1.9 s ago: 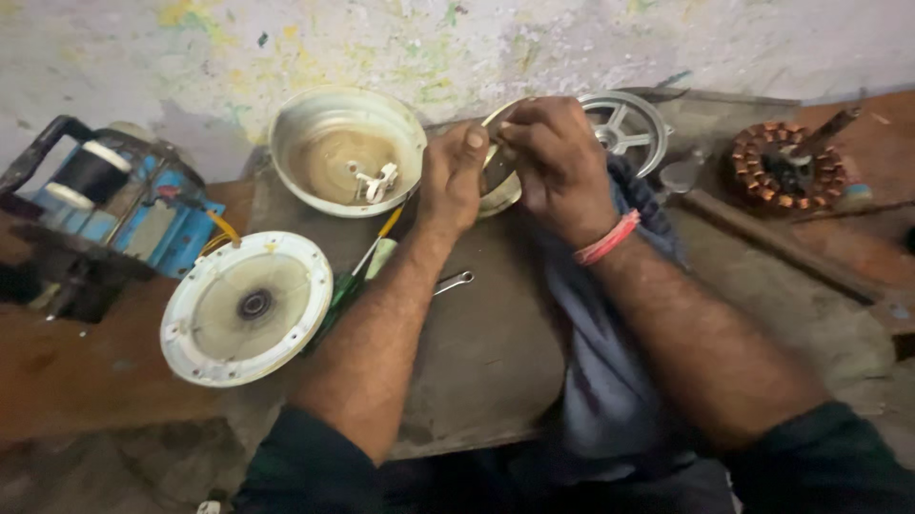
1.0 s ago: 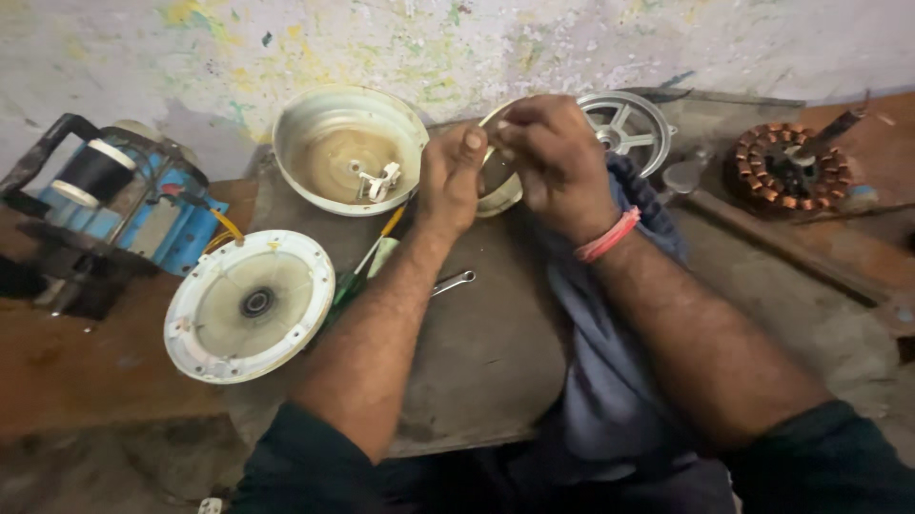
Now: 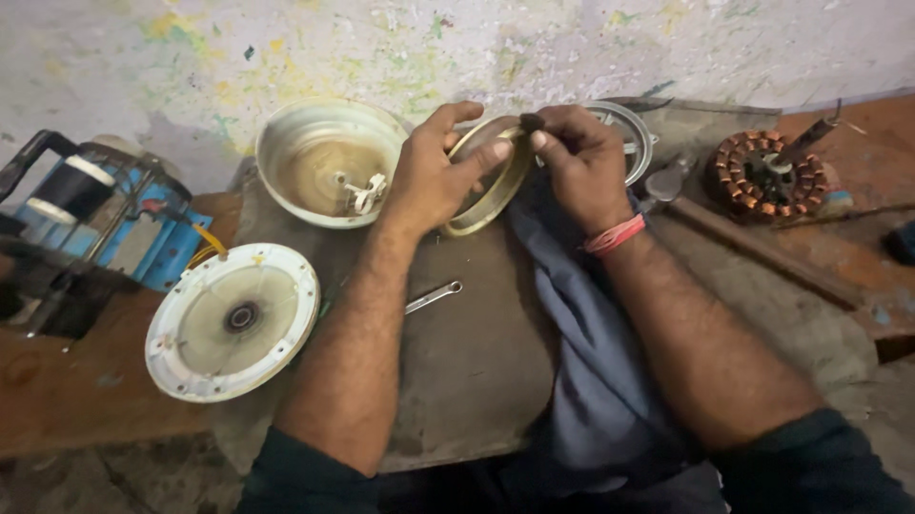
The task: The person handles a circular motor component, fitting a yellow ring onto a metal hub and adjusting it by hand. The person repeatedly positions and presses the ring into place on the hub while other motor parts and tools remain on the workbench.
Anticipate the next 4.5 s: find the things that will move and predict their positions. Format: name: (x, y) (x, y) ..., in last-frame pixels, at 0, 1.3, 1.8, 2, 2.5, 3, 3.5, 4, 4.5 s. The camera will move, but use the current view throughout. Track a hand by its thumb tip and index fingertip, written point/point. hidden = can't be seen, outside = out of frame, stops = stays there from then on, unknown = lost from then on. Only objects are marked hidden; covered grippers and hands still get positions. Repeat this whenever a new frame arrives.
left hand: (504, 145)/(480, 106) (453, 124)/(469, 114) stops
right hand: (536, 137)/(535, 128) (531, 119)/(526, 102) (532, 122)/(528, 116) (502, 173)/(494, 153) (501, 176)/(487, 160) (502, 166)/(498, 152) (514, 154)/(504, 134) (521, 129)/(519, 115) (536, 120)/(539, 114)

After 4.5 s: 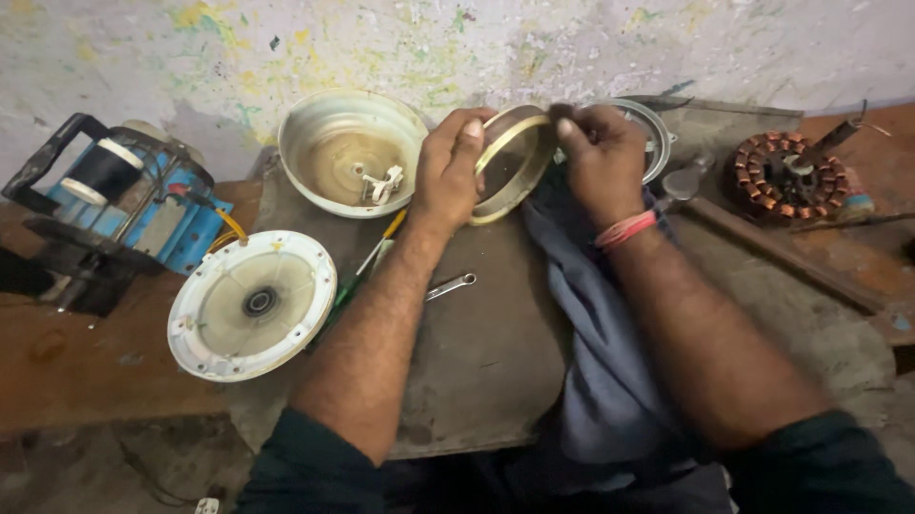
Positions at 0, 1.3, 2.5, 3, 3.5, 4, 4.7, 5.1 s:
yellow-rimmed metal ring: (510, 164) (502, 166) (507, 159) (499, 168) (505, 165) (508, 163) (498, 164) (491, 166)
brown sandpaper strip: (560, 113) (558, 114) hidden hidden (542, 113) (555, 111) hidden hidden
left hand: (476, 122)/(496, 120) (496, 112)/(487, 80) (473, 115)/(492, 104) (473, 120)/(494, 118) stops
right hand: (554, 120)/(558, 114) (558, 133)/(560, 127) (532, 164)/(514, 142) (540, 133)/(532, 114) (550, 119)/(546, 105) (550, 121)/(542, 106) (518, 166)/(497, 158) (514, 166)/(496, 156)

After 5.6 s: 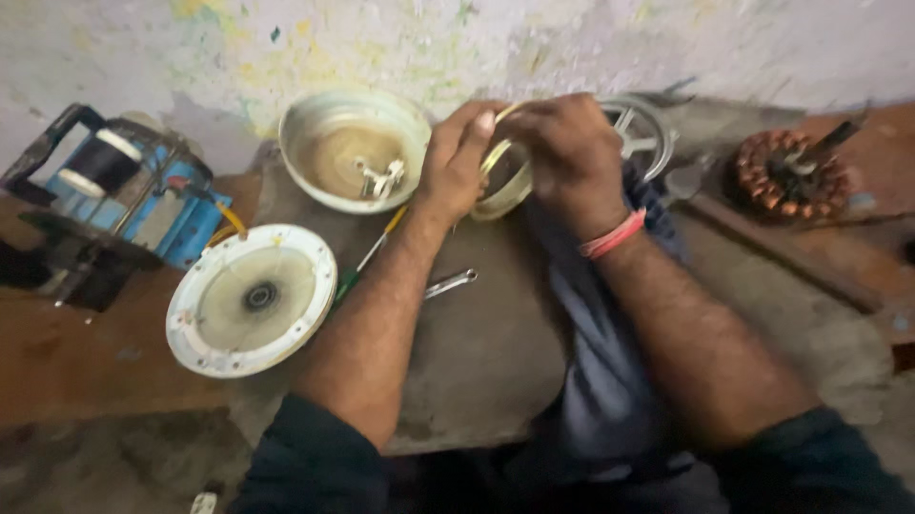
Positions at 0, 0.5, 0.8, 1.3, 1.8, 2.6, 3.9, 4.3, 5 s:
yellow-rimmed metal ring: (508, 161) (515, 163) (523, 165) (525, 164) (528, 166) (499, 134) (500, 110) (505, 130) (521, 172)
silver spoked metal hub: (623, 138) (623, 138) (623, 138) (623, 138) (623, 138) (627, 134) (520, 207) stops
brown sandpaper strip: hidden (571, 114) (573, 115) hidden hidden (549, 284) stops
left hand: (488, 117)/(510, 117) (518, 97)/(522, 84) (540, 102)/(540, 74) (508, 119)/(527, 112) (511, 117)/(533, 110) (473, 103)/(475, 83) (421, 78)/(451, 69) (457, 99)/(477, 94) (443, 100)/(443, 109)
right hand: (539, 147)/(522, 136) (576, 130)/(576, 117) (581, 126)/(578, 115) (550, 158)/(539, 138) (545, 163)/(528, 143) (649, 112)/(669, 105) (531, 159)/(583, 45) (487, 208)/(534, 59) (510, 235)/(495, 108)

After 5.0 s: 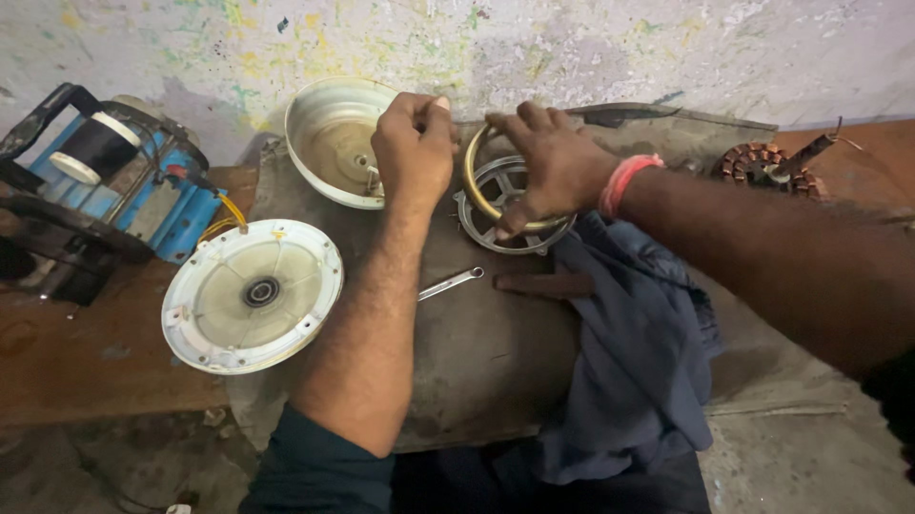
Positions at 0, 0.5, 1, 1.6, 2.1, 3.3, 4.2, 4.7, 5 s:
yellow-rimmed metal ring: (518, 173) (513, 197) (522, 206) (530, 208) (555, 162) (598, 154) (604, 153) (569, 145) (563, 138)
silver spoked metal hub: (515, 204) (515, 204) (515, 204) (530, 218) (531, 163) (577, 148) (583, 148) (552, 143) (545, 139)
left hand: (442, 100)/(440, 109) (451, 104)/(446, 112) (478, 137)/(471, 132) (515, 147)/(477, 141) (509, 131)/(500, 92) (590, 167)/(559, 78) (597, 180)/(559, 74) (553, 128)/(524, 76) (545, 125)/(533, 88)
right hand: (508, 235)/(492, 110) (507, 258)/(478, 147) (521, 270)/(495, 154) (511, 265)/(520, 148) (543, 219)/(582, 95) (609, 181)/(606, 82) (632, 167)/(603, 86) (585, 165)/(592, 119) (575, 162)/(551, 173)

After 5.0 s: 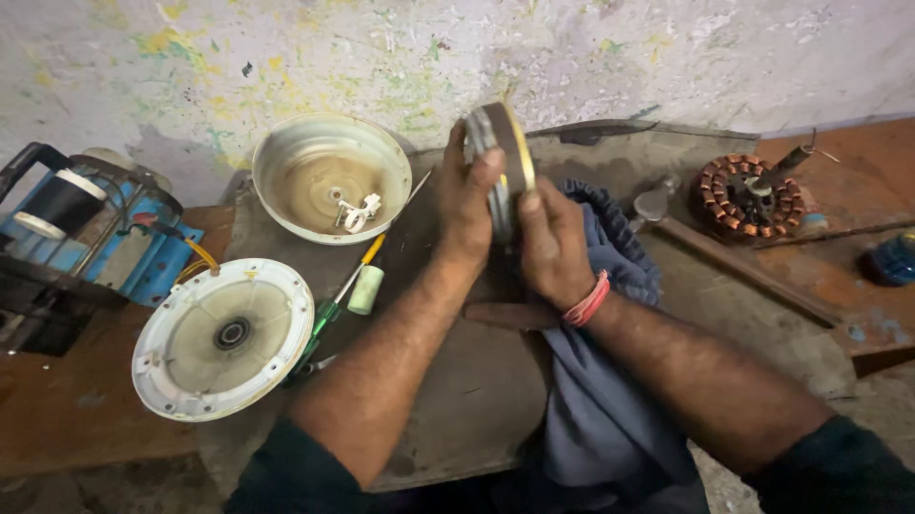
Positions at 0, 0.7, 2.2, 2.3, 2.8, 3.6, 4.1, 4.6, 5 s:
yellow-rimmed metal ring: (512, 171) (517, 178) (553, 180) (564, 167) (630, 147) (562, 170) (464, 213) (463, 199) (471, 208)
silver spoked metal hub: (489, 176) (493, 182) (463, 211) (455, 213) (484, 153) (507, 174) stops
brown sandpaper strip: (512, 314) (512, 314) (512, 314) (512, 314) (512, 314) (512, 314) (512, 314) (484, 303) (534, 132)
left hand: (490, 162)/(484, 120) (498, 173)/(485, 119) (447, 160)/(426, 148) (425, 172)/(420, 156) (463, 158)/(440, 117) (477, 169)/(468, 101) (432, 135)/(448, 158) (433, 144)/(442, 164) (453, 156)/(461, 182)
right hand: (522, 197)/(503, 206) (530, 192)/(500, 196) (607, 152)/(578, 180) (620, 151)/(598, 177) (671, 143)/(648, 166) (643, 162)/(606, 189) (515, 214)/(528, 179) (487, 293)/(477, 279) (546, 142)/(545, 126)

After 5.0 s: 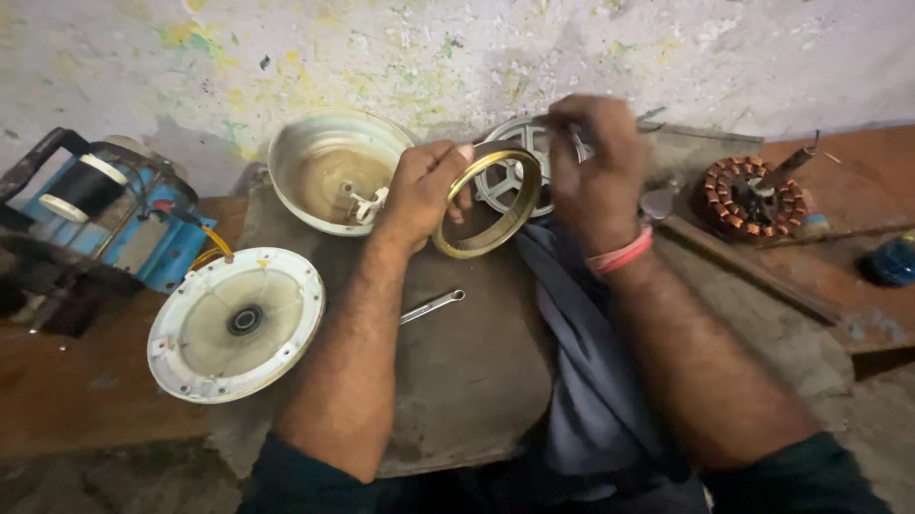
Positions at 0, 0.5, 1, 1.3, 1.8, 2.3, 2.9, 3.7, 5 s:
brown sandpaper strip: (550, 124) (511, 140) (524, 149) (522, 150) (515, 150) (496, 157) hidden hidden hidden
left hand: (469, 149)/(476, 175) (477, 144)/(479, 178) (481, 148)/(482, 179) (479, 150)/(480, 182) (471, 145)/(485, 173) (470, 139)/(489, 159) stops
right hand: (561, 135)/(561, 119) (532, 151)/(526, 136) (533, 156)/(531, 141) (533, 160)/(521, 140) (533, 161)/(517, 144) (519, 172)/(510, 154) (514, 178)/(503, 165) (501, 196)/(491, 188) (514, 174)/(508, 163)

